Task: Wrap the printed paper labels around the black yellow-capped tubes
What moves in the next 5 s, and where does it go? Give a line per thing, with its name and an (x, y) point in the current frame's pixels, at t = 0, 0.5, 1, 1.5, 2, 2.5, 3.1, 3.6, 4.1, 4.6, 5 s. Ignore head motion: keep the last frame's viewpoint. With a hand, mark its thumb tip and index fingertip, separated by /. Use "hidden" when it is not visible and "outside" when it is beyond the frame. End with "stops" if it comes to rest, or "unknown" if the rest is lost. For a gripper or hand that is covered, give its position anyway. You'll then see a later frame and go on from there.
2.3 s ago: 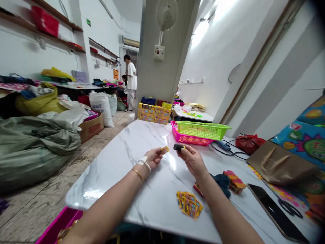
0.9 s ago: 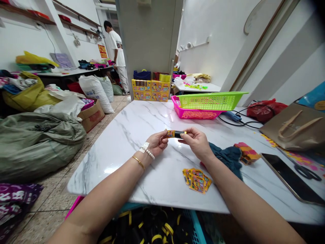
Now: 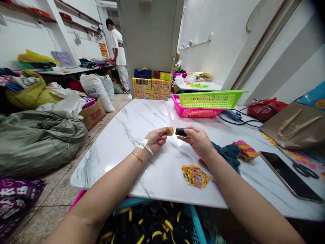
black tube with yellow cap: (181, 132) (179, 134) (177, 134) (180, 134) (179, 134) (180, 131) (180, 133) (177, 132) (174, 136) (174, 134) (173, 136)
left hand: (168, 129)/(169, 129) (170, 130)/(170, 130) (171, 131)/(170, 133) (170, 129)/(169, 131) (171, 130)/(171, 133) (168, 129)/(169, 130) (171, 129)/(170, 131) (171, 126)/(168, 128) (179, 136)/(178, 136) (178, 138)/(176, 133) (175, 130)/(173, 135)
right hand: (183, 130)/(185, 131) (181, 130)/(185, 132) (177, 135)/(182, 133) (179, 137)/(182, 133) (179, 136)/(183, 133) (181, 132)/(183, 130) (179, 133)/(184, 132) (178, 136)/(181, 132) (173, 141)/(172, 133) (176, 138)/(177, 134) (175, 140)/(176, 134)

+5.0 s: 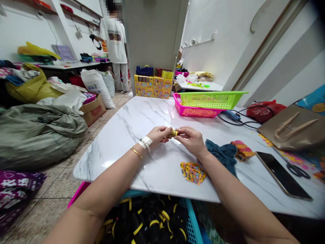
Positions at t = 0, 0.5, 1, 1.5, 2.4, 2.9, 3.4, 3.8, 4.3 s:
black tube with yellow cap: (173, 134) (173, 130) (174, 133) (172, 133) (174, 130) (173, 133) (171, 136) (170, 141) outside
yellow printed label: (171, 134) (172, 130) (172, 133) (171, 133) (172, 130) (172, 133) (169, 137) (168, 141) outside
left hand: (175, 127)/(173, 133) (170, 121)/(172, 132) (177, 136)/(176, 131) (174, 126)/(170, 135) (176, 131)/(175, 128) (175, 129)/(175, 129) (175, 128)/(171, 136) (176, 127)/(174, 138) outside
right hand: (175, 137)/(176, 131) (174, 135)/(177, 129) (176, 131)/(175, 133) (174, 136)/(175, 130) (176, 133)/(176, 134) (173, 137)/(176, 134) (173, 139)/(174, 132) (171, 145)/(170, 138) outside

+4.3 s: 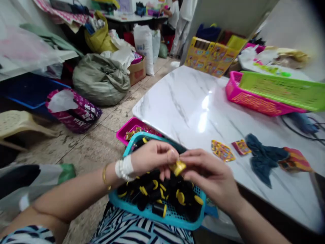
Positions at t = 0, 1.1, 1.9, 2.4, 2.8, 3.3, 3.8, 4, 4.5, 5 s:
yellow printed label: hidden hidden (220, 148) (203, 163) (165, 169) (167, 177) (165, 177) (166, 176) (165, 186) (172, 174)
right hand: (183, 176)/(180, 162) (186, 182)/(183, 175) (224, 154)/(223, 149) (207, 166)/(208, 162) (171, 177)/(175, 165) (171, 176)/(170, 181) (171, 172)/(168, 177) (168, 176)/(166, 177) (175, 171)/(175, 174) (172, 176)/(174, 168)

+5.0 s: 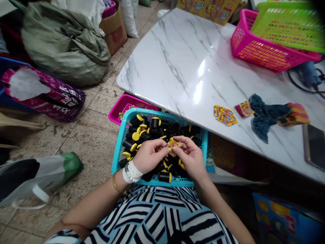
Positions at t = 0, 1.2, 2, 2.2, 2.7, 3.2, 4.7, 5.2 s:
black tube with yellow cap: (199, 167) (199, 167) (197, 166) (198, 168) (202, 157) (189, 146) (187, 149) (184, 153)
yellow printed label: (173, 145) (171, 143) (167, 152) (168, 146) (174, 145) (175, 143) (177, 147) (173, 151)
left hand: (172, 149)/(169, 153) (169, 148)/(169, 148) (166, 148)/(161, 150) (167, 142)/(162, 147) (174, 144)/(173, 145) (176, 142)/(173, 144) (176, 142)/(176, 148) (181, 157)/(181, 147)
right hand: (174, 146)/(175, 139) (171, 149)/(171, 156) (195, 165)/(192, 159) (200, 173)/(193, 163) (204, 164)/(203, 154) (190, 151)/(192, 143) (186, 152)/(190, 146) (184, 160)/(187, 148)

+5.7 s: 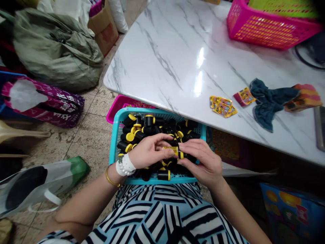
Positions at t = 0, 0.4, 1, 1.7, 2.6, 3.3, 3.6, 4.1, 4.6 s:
black tube with yellow cap: (176, 152) (178, 146) (176, 148) (177, 151) (175, 144) (177, 155) (177, 162) (173, 163) (172, 163)
yellow printed label: (171, 151) (173, 145) (172, 147) (175, 149) (173, 144) (176, 155) (175, 161) (172, 164) (170, 162)
left hand: (177, 154)/(179, 143) (175, 147)/(174, 142) (177, 154)/(177, 143) (177, 151)/(177, 145) (177, 150)/(176, 136) (176, 161)/(182, 152) (180, 160)/(176, 162) (179, 158)/(171, 165) (172, 153)/(172, 161)
right hand: (179, 160)/(180, 149) (181, 156)/(180, 140) (180, 155)/(180, 144) (181, 158)/(182, 150) (180, 152)/(180, 143) (179, 158)/(177, 152) (181, 170)/(180, 161) (176, 170)/(175, 160) (178, 167)/(173, 157)

